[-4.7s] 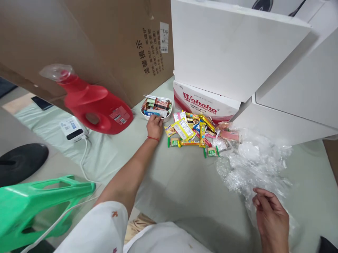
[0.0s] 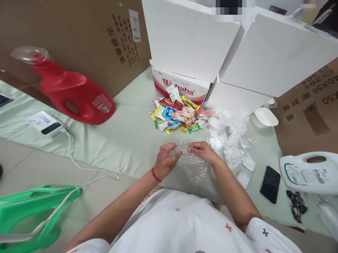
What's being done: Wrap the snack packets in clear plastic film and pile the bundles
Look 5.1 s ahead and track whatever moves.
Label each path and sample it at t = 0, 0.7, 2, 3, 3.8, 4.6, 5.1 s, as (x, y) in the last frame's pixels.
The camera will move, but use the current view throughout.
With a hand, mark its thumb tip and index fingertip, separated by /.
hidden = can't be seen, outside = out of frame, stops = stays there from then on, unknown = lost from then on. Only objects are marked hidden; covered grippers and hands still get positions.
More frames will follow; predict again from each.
clear plastic film sheet: (191, 163) (193, 158) (179, 159) (186, 158) (180, 160) (177, 157) (168, 158)
pale pink snack packet: (185, 115) (185, 115) (185, 115) (185, 115) (184, 115) (187, 123) (169, 152)
left hand: (179, 155)/(181, 153) (191, 147)/(186, 150) (153, 161)/(159, 159) (169, 148)/(170, 141) (171, 151)/(175, 145) (168, 146)/(171, 138) (145, 161)/(145, 154)
right hand: (187, 149)/(188, 152) (194, 151)/(194, 145) (177, 136)/(183, 139) (205, 157)/(204, 151) (187, 119)/(188, 106) (184, 133)/(185, 119) (171, 162)/(173, 144)

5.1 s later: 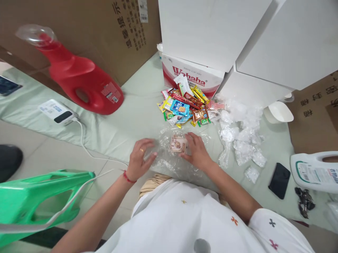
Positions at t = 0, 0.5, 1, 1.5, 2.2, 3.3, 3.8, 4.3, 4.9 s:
clear plastic film sheet: (178, 151) (179, 156) (186, 147) (179, 142) (177, 143) (189, 152) (188, 153) (183, 144) (190, 141)
pale pink snack packet: (178, 145) (180, 144) (180, 144) (180, 144) (178, 146) (187, 145) (187, 148) (182, 145) (190, 141)
left hand: (157, 153)/(157, 146) (153, 171)/(158, 169) (163, 137)/(163, 138) (153, 128)/(157, 123) (173, 143)/(179, 142) (194, 149)/(195, 151) (185, 152)/(192, 151) (184, 147)/(181, 139) (187, 146)/(186, 146)
right hand: (181, 155)/(184, 137) (200, 178)/(196, 178) (212, 145)/(210, 147) (188, 128)/(189, 125) (181, 148)/(176, 143) (202, 160)/(195, 159) (193, 161)/(189, 162) (183, 138)/(182, 139) (206, 141)/(199, 147)

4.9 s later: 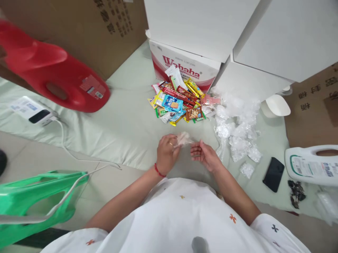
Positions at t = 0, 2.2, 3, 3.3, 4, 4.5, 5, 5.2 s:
clear plastic film sheet: (184, 139) (268, 104) stops
pale pink snack packet: (183, 139) (268, 104) stops
small clear plastic film piece: hidden hidden (196, 147) (190, 146) (193, 145) (198, 146) (205, 150) (217, 151)
left hand: (180, 145)/(179, 145) (193, 138)/(197, 142) (181, 142)/(177, 144) (174, 143)/(171, 144) (194, 150)/(191, 147) (180, 144)/(179, 146) (197, 155)/(191, 151) (191, 153)/(186, 150)

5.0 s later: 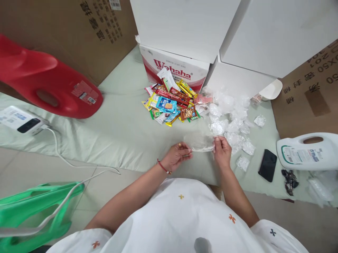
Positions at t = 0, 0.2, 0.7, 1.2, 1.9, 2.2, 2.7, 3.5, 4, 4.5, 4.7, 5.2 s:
small clear plastic film piece: (201, 146) (213, 146) (218, 150) (249, 219) hidden hidden hidden hidden hidden hidden hidden hidden
clear plastic film sheet: (217, 146) (217, 146) (217, 146) (217, 146) (214, 139) (206, 148) (199, 146) (193, 151) (188, 151) (196, 147) (199, 148) (202, 150)
left hand: (194, 151)/(188, 148) (187, 150)/(182, 147) (211, 155)/(203, 153) (194, 152)/(190, 151) (186, 155)/(184, 157) (207, 156)/(202, 154) (202, 165)/(199, 163) (192, 138)/(188, 140) (186, 136)/(184, 141) (191, 139)/(188, 142) (199, 139)/(196, 146) (200, 139)/(198, 143)
right hand: (216, 138)/(213, 139) (231, 138)/(229, 138) (233, 152)/(234, 148) (260, 229)/(256, 229) (218, 150)/(215, 151) (209, 161)/(205, 160) (216, 146)/(207, 147) (212, 141)/(210, 143) (209, 139)/(208, 143) (203, 140)/(203, 143) (202, 143)/(202, 142) (207, 145)/(206, 143)

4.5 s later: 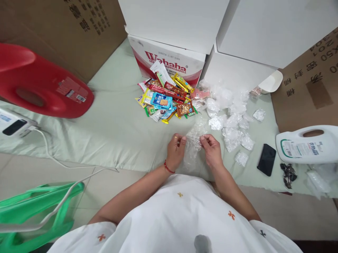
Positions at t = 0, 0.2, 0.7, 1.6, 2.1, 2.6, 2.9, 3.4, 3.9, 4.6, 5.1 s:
clear plastic film sheet: (194, 144) (197, 146) (200, 147) (197, 152) (197, 147) (194, 150) (193, 147) (197, 149) (191, 150) (185, 149) (187, 148)
brown nut snack packet: (185, 109) (185, 109) (185, 109) (185, 109) (185, 109) (185, 109) (185, 109) (185, 109) (182, 108) (190, 117) (194, 99)
left hand: (188, 136)/(186, 140) (197, 136)/(194, 144) (197, 136)/(196, 141) (192, 132)/(188, 139) (183, 131)/(179, 136) (190, 131)/(186, 140) (174, 134)/(168, 140) (191, 143)/(191, 142) (177, 160)/(177, 146) (165, 148)/(172, 140) (166, 152)/(170, 143)
right hand: (201, 137)/(201, 140) (200, 140)/(199, 139) (204, 142)/(203, 141) (210, 136)/(208, 139) (216, 129)/(208, 134) (198, 144)/(197, 145) (213, 143)/(212, 146) (209, 146)/(210, 150) (188, 113)/(182, 103) (188, 122)/(189, 114) (194, 104)/(197, 95)

